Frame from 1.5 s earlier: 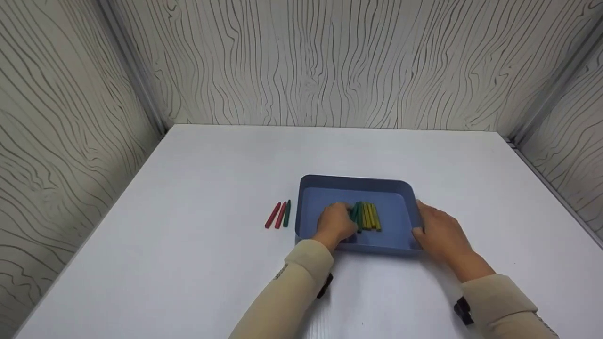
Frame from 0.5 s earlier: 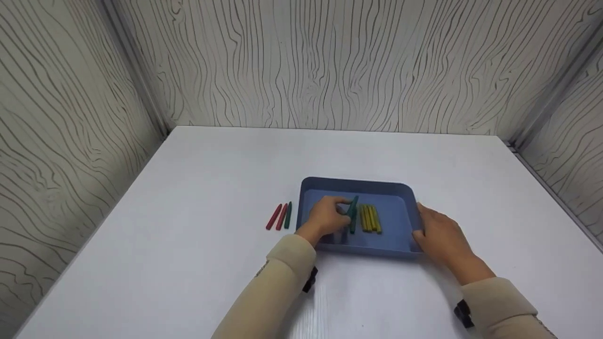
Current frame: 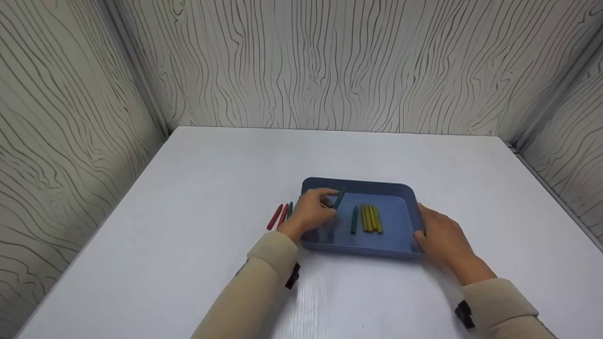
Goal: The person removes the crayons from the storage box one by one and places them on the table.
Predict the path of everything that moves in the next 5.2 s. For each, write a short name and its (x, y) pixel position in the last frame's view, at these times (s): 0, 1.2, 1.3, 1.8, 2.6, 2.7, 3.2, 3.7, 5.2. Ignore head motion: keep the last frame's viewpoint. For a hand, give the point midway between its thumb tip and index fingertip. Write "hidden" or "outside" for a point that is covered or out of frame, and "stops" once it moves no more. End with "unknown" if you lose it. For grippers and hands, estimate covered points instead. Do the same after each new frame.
green crayon: (339, 199) (274, 201) (272, 203) (268, 211) stops
left hand: (343, 210) (279, 212) (277, 215) (273, 222) (272, 221) (272, 220) (275, 215) (278, 205) (345, 201)

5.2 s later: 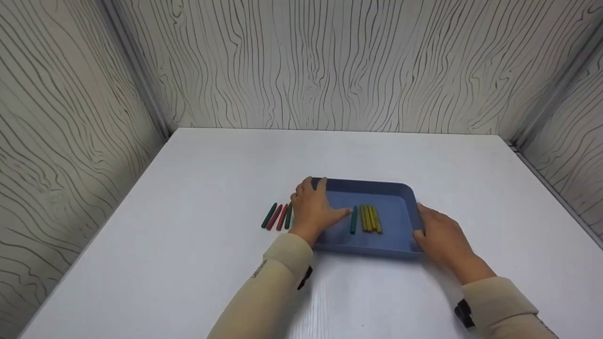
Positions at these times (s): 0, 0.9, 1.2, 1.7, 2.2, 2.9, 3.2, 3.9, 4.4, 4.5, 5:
green crayon: (353, 220) (353, 220) (353, 220) (354, 217) (355, 216) (352, 211) (342, 201) (320, 186) (293, 187) (285, 189) (268, 199)
left hand: (344, 201) (360, 221) (361, 225) (362, 229) (360, 229) (357, 222) (348, 211) (325, 198) (298, 199) (290, 200) (274, 211)

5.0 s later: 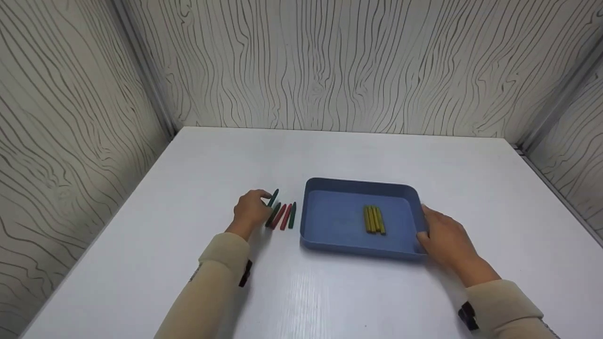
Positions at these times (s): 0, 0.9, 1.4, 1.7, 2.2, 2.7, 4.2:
green crayon: (272, 199) (267, 210) stops
left hand: (278, 210) (272, 221) (271, 221) (274, 216) (276, 202) (293, 190) (368, 213)

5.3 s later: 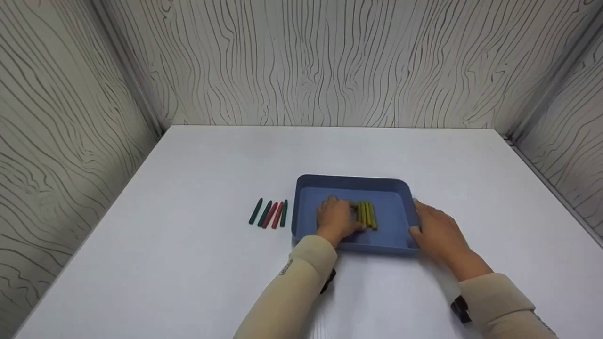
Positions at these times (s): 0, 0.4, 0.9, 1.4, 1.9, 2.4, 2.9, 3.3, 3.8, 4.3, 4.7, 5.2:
olive-yellow crayon: (360, 214) (358, 212) (357, 211) (350, 207) (337, 193) (303, 188) (268, 193) (254, 200) (250, 207) stops
left hand: (367, 224) (364, 226) (362, 224) (353, 218) (339, 205) (306, 201) (273, 207) (258, 213) (255, 218) (253, 220) (255, 217) (254, 209)

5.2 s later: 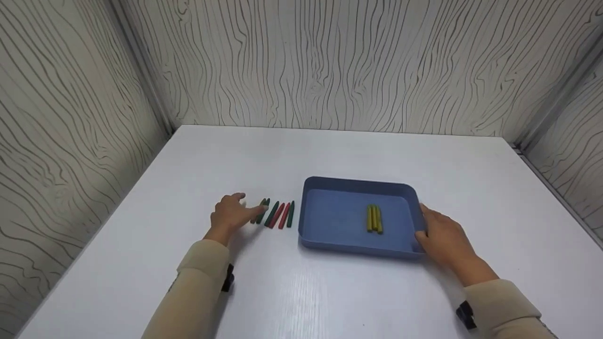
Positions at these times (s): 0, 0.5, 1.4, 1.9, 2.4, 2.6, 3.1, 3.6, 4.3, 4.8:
yellow crayon: (369, 218) (369, 218) (369, 218) (369, 218) (369, 218) (369, 218) (369, 218) (370, 218) (368, 216) (354, 204)
left hand: (261, 209) (268, 201) (319, 192) (352, 200) (369, 214) (374, 219) (377, 229) (375, 232) (372, 227) (359, 215)

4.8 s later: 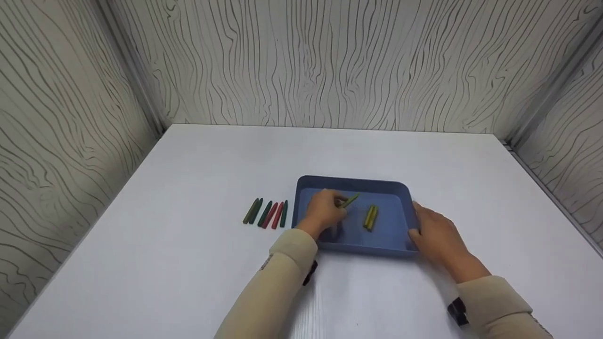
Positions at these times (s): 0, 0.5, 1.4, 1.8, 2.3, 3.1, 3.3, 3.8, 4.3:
yellow crayon: (348, 202) (321, 189) (259, 195) (250, 199) (246, 205) stops
left hand: (353, 213) (322, 202) (262, 209) (255, 213) (250, 216) (249, 218) (249, 215) (251, 202) (276, 188)

